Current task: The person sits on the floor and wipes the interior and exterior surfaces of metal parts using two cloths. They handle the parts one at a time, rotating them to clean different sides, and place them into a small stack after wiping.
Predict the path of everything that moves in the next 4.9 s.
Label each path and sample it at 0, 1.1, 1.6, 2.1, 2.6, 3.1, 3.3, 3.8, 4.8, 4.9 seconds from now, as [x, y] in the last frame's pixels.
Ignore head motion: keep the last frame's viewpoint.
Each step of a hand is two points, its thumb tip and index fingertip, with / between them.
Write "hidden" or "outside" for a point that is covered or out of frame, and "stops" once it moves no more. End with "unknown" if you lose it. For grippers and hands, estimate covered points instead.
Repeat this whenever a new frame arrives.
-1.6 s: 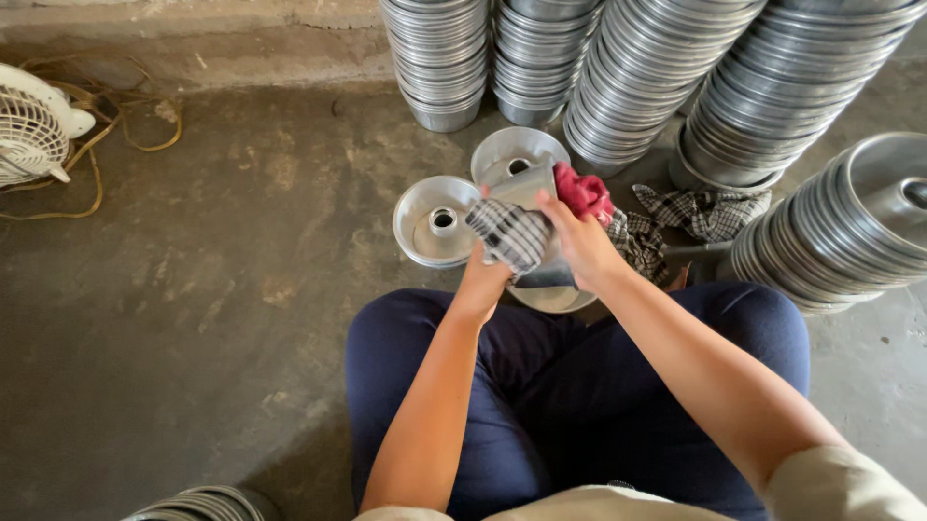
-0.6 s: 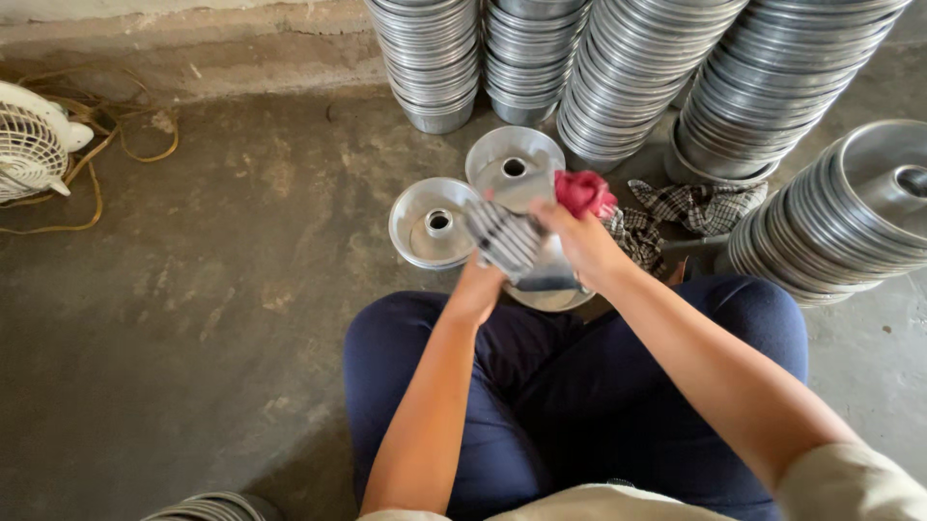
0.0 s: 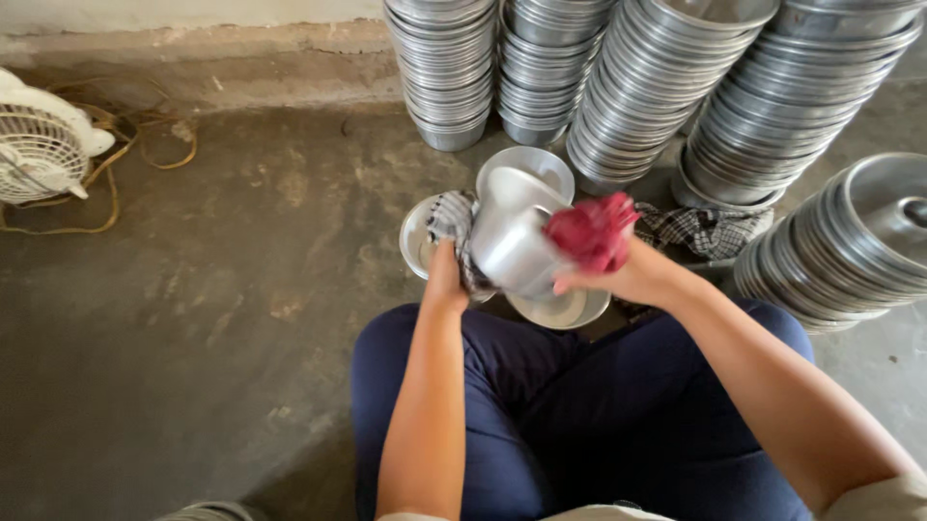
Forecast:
black and white checkered cloth: [453, 227] [477, 230] [477, 230] [564, 272] [479, 236] [448, 228] [386, 213] [376, 233] [390, 227] [389, 222]
red cloth: [592, 233] [566, 237] [597, 227] [662, 227] [905, 273] [903, 273] [764, 226] [494, 208] [498, 216] [499, 215]
aluminium tube cake pan: [519, 236] [509, 238] [514, 218] [559, 227] [922, 150] [873, 205] stops
left hand: [451, 226]/[469, 219] [510, 247]/[509, 243] [516, 241]/[507, 236] [559, 284]/[551, 258] [484, 237]/[479, 225] [452, 222]/[448, 213] [393, 207]/[377, 204] [389, 251]/[366, 253] [398, 248]/[382, 244] [399, 246]/[382, 242]
right hand: [567, 270]/[561, 246] [544, 224]/[543, 216] [569, 219]/[572, 219] [618, 230]/[623, 227] outside/[926, 219] outside [737, 198]/[749, 189] [474, 224]/[485, 225] [483, 226]/[498, 224] [483, 228]/[496, 226]

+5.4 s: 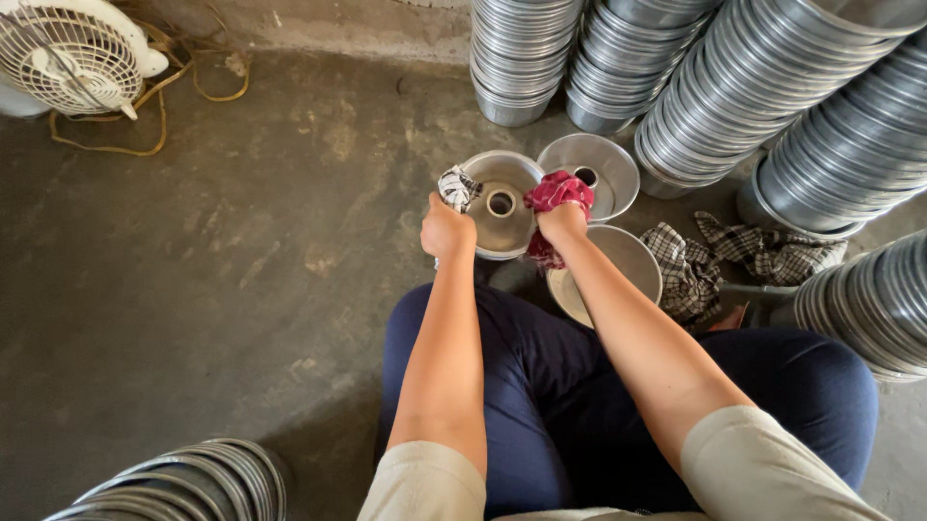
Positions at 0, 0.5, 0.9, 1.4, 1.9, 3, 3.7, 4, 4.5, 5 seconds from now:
black and white checkered cloth: [458, 188] [443, 170] [451, 182] [457, 179] [485, 191] [558, 216] [511, 196] [529, 202] [548, 211] [526, 203]
red cloth: [558, 200] [682, 167] [695, 225] [699, 224] [746, 211] [636, 278] [620, 249] [642, 216] [637, 237] [632, 257]
aluminium tube cake pan: [500, 204] [602, 172] [635, 199] [642, 194] [684, 170] [600, 265] [597, 228] [594, 241] [600, 257] [601, 246]
left hand: [455, 215]/[441, 203] [464, 171]/[449, 178] [450, 172]/[458, 182] [429, 173]/[449, 187] [439, 184]/[480, 157] [593, 267]/[586, 232] [525, 217]/[554, 211] [561, 232]/[566, 213] [589, 251]/[582, 218] [552, 233]/[555, 211]
right hand: [539, 204]/[548, 200] [642, 183]/[643, 176] [651, 234]/[668, 226] [661, 233]/[672, 222] [706, 209]/[718, 192] [607, 252]/[597, 242] [674, 231]/[651, 208] [612, 289]/[587, 255] [594, 282]/[598, 259] [633, 260]/[639, 223]

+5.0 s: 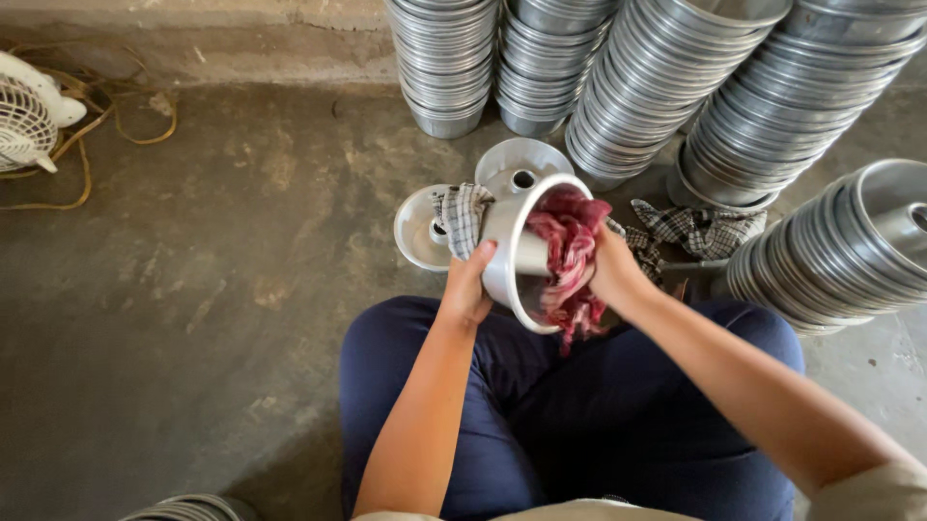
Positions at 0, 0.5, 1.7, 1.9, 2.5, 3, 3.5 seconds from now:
black and white checkered cloth: [462, 217] [490, 226] [465, 215] [455, 214] [489, 220] stops
red cloth: [568, 258] [561, 237] [509, 289] [517, 271] [576, 224] [590, 210] [590, 210]
aluminium tube cake pan: [532, 252] [540, 244] [539, 251] [535, 238] [542, 234] [542, 236] [540, 242]
left hand: [489, 244]/[492, 221] [522, 256]/[510, 226] [480, 235]/[501, 235] [474, 232]/[498, 233] [523, 245]/[529, 235] stops
right hand: [569, 260]/[571, 224] [559, 197]/[541, 217] [496, 298]/[503, 263] [512, 274]/[514, 238] [558, 215]/[545, 226] [555, 216]/[551, 218] [557, 217]/[546, 213]

